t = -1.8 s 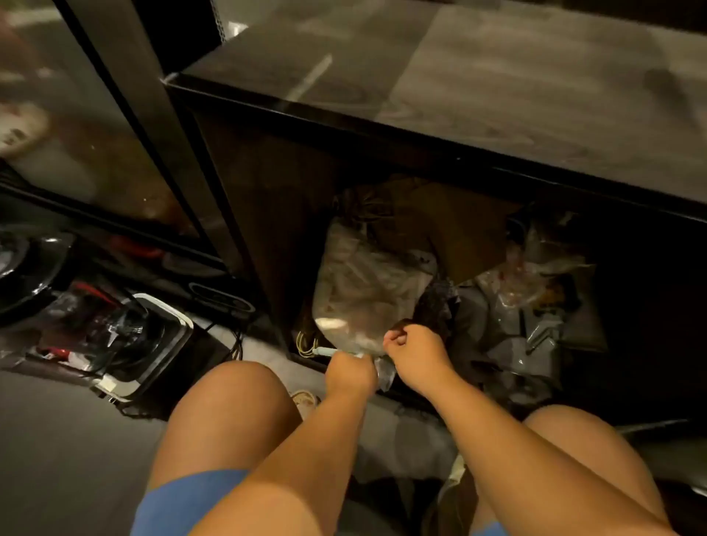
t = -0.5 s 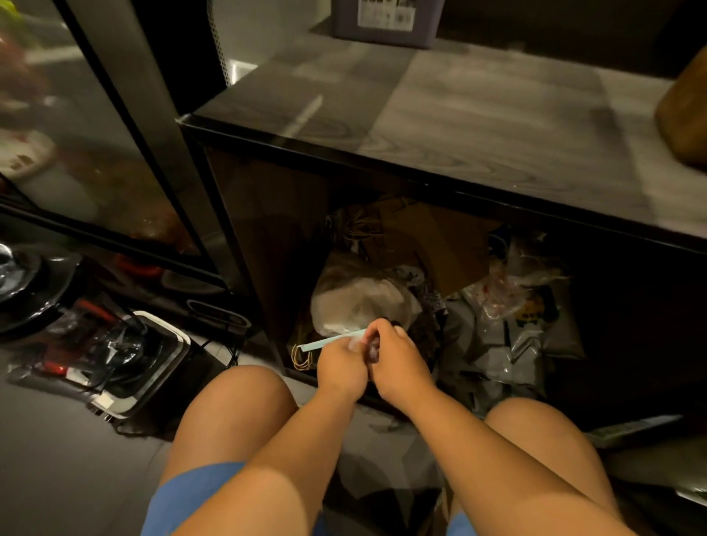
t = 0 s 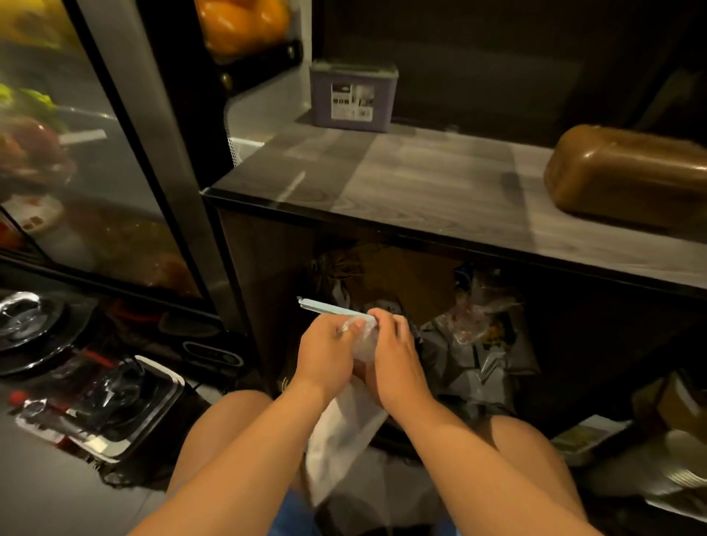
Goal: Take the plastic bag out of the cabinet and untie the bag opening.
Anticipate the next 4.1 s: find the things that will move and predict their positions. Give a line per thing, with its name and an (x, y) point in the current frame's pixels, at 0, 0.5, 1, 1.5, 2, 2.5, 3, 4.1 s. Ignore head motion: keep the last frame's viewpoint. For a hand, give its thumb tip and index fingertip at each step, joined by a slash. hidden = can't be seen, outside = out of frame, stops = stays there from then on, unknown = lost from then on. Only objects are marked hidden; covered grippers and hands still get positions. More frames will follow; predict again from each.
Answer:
translucent plastic bag: (345, 425) (409, 455) (533, 232) (593, 120) (496, 108) (517, 105) (538, 85) (529, 89)
light blue sealing clip: (337, 311) (381, 248) outside outside outside outside outside outside
bunch of white tissues: (340, 437) (409, 470) (533, 259) (582, 132) (491, 117) (512, 113) (533, 95) (525, 100)
left hand: (360, 317)/(374, 328) (441, 277)/(455, 305) outside outside outside outside outside/(596, 0) outside
right hand: (363, 356)/(368, 312) (400, 315)/(390, 299) (575, 16)/(534, 47) outside outside (534, 36)/outside (579, 11)/outside (572, 3)/outside

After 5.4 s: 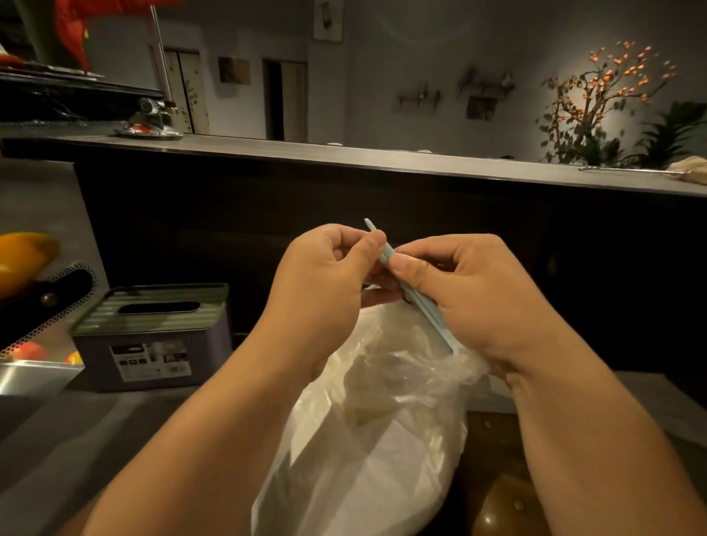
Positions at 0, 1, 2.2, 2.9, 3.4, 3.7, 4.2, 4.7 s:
translucent plastic bag: (370, 425) (360, 436) (346, 425) (346, 433) (357, 440) (358, 434) (361, 442) (367, 465)
light blue sealing clip: (411, 290) (385, 276) (382, 270) (383, 247) (400, 280) (406, 275) (404, 285) (415, 316)
bunch of white tissues: (365, 459) (354, 465) (343, 453) (339, 455) (349, 462) (349, 453) (357, 459) (358, 483)
left hand: (381, 235)/(391, 246) (357, 220)/(369, 232) (341, 218)/(362, 236) (401, 268)/(401, 290) (409, 296)/(399, 294) (413, 288)/(416, 267) (408, 263)/(421, 265) (425, 300)/(425, 312)
right hand: (390, 256)/(373, 256) (376, 247)/(361, 250) (419, 267)/(395, 299) (380, 302)/(378, 306) (390, 285)/(380, 278) (406, 264)/(392, 261) (399, 299)/(395, 291) (415, 326)/(404, 325)

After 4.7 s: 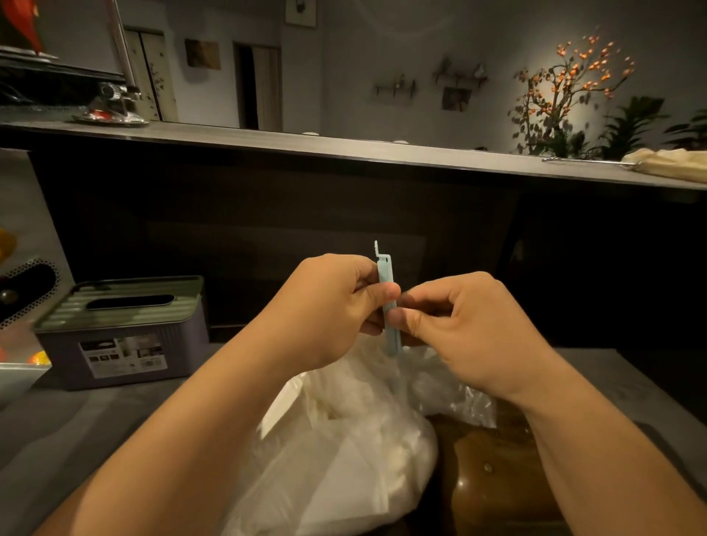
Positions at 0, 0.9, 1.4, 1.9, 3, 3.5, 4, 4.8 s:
translucent plastic bag: (345, 442) (335, 446) (338, 458) (342, 456) (343, 463) (336, 465) (330, 456) (336, 453)
light blue sealing clip: (389, 301) (387, 313) (395, 323) (395, 320) (411, 338) (411, 337) (416, 326) (420, 318)
bunch of white tissues: (337, 459) (327, 463) (330, 471) (334, 470) (334, 474) (327, 476) (321, 467) (330, 464)
left hand: (398, 286)/(399, 296) (395, 293)/(395, 301) (411, 336)/(404, 329) (413, 340)/(406, 336) (425, 345)/(424, 338) (426, 343)/(422, 341) (431, 340)/(421, 341) (433, 290)/(439, 295)
right hand: (389, 310)/(379, 309) (392, 330)/(386, 334) (396, 352)/(387, 345) (388, 350)/(397, 354) (412, 304)/(407, 313) (420, 305)/(411, 321) (430, 282)/(425, 307) (426, 276)/(420, 284)

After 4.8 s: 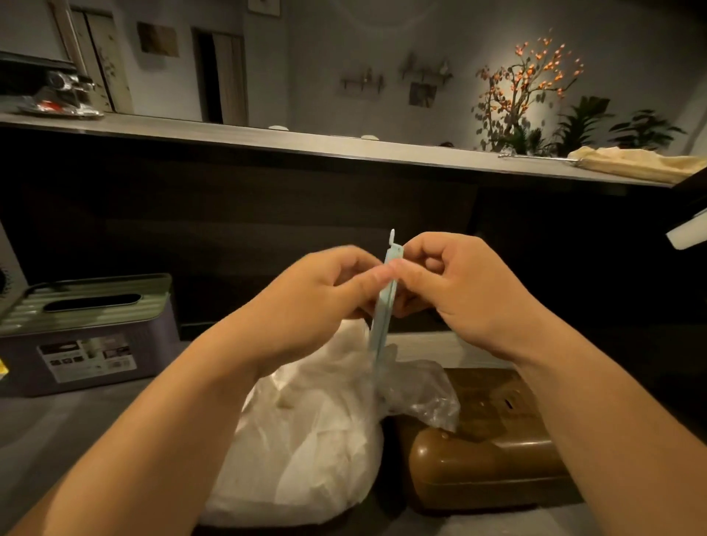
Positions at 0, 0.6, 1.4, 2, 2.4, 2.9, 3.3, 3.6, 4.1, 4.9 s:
translucent plastic bag: (309, 431) (327, 443) (296, 423) (268, 392) (329, 413) (339, 441) (285, 406) (287, 404) (281, 415) (263, 430)
light blue sealing clip: (384, 304) (388, 344) (389, 354) (432, 458) (488, 522) (662, 408) (636, 429) (614, 439) (603, 445) outside
bunch of white tissues: (304, 442) (321, 460) (288, 438) (245, 409) (329, 446) (298, 497) (267, 421) (269, 420) (262, 431) (251, 478)
brown plastic box: (492, 442) (492, 442) (492, 442) (492, 442) (492, 442) (492, 442) (492, 442) (492, 442) (492, 442) (530, 450)
left hand: (395, 278)/(401, 282) (414, 288)/(402, 283) (344, 253)/(343, 260) (408, 489)/(346, 313) (329, 381)/(351, 304) (360, 410)/(374, 383) (445, 418)/(428, 416) (459, 413)/(449, 408) (453, 406)/(447, 405) (201, 322)/(245, 340)
right hand: (389, 266)/(384, 273) (391, 265)/(383, 274) (414, 272)/(400, 288) (403, 316)/(404, 341) (405, 353)/(415, 375) (604, 302)/(605, 330) (597, 345)/(609, 359) (579, 358)/(591, 374) (557, 373)/(583, 400) (326, 477)/(325, 353)

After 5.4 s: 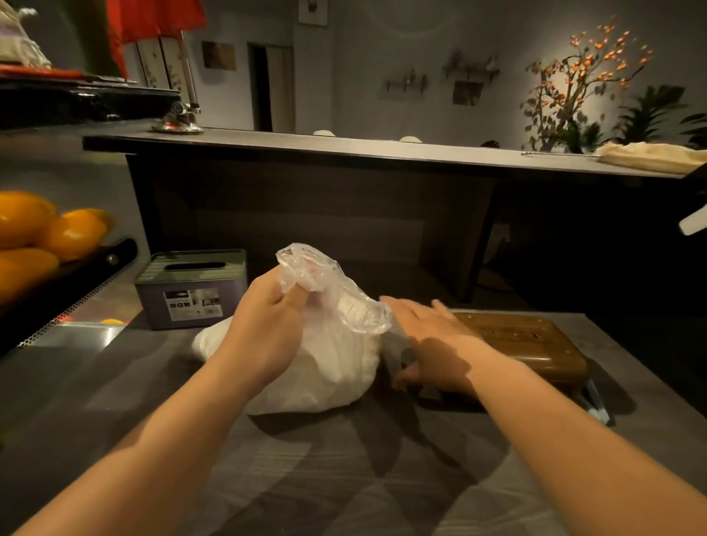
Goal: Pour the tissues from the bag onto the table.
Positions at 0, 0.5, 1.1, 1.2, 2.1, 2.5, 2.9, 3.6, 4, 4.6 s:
translucent plastic bag: (318, 348) (329, 324) (306, 277) (298, 271) (313, 368) (283, 358) (258, 330) (259, 297) (263, 301) (278, 262)
bunch of white tissues: (312, 370) (324, 340) (314, 299) (313, 298) (308, 368) (280, 353) (258, 333) (252, 319) (255, 317) (274, 303)
left hand: (308, 266)/(333, 291) (340, 372)/(320, 284) (295, 317)/(280, 286) (289, 318)/(278, 294) (265, 349)/(324, 373) (221, 338)/(250, 345) (209, 379)/(201, 320) (205, 221)/(214, 253) (269, 207)/(265, 199) (296, 291)/(222, 214)
right hand: (390, 382)/(378, 294) (351, 336)/(355, 305) (347, 306)/(369, 240) (352, 312)/(366, 229) (336, 315)/(328, 297) (329, 338)/(307, 303) (299, 266)/(287, 276) (282, 242)/(265, 230) (268, 237)/(272, 244) (298, 196)/(283, 202)

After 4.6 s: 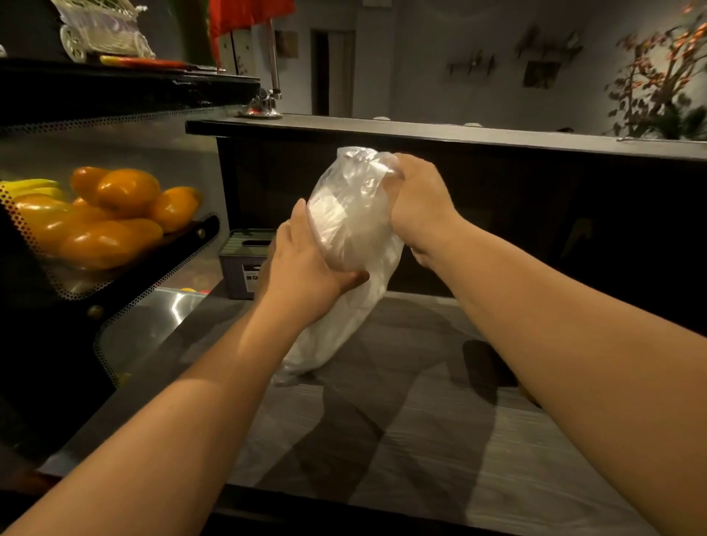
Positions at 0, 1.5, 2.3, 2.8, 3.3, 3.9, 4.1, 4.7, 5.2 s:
translucent plastic bag: (353, 243) (383, 325) (397, 241) (415, 263) (453, 300) (415, 315) (435, 301) (448, 286) (483, 245)
bunch of white tissues: (348, 282) (345, 353) (358, 334) (319, 326) (341, 313) (333, 317) (314, 328) stops
left hand: (369, 272)/(305, 195) (392, 335)/(373, 264) (386, 240)/(368, 256) (424, 322)/(379, 249) (412, 351)/(392, 286) (370, 352)/(358, 285) (408, 372)/(412, 344) (464, 398)/(455, 363) (492, 307)/(428, 273)
right hand: (378, 179)/(365, 184) (367, 309)/(371, 302) (387, 120)/(383, 122) (429, 243)/(424, 236) (449, 251)/(447, 257) (398, 272)/(396, 298) (410, 261)/(419, 277) (437, 267)/(434, 260) (487, 208)/(489, 205)

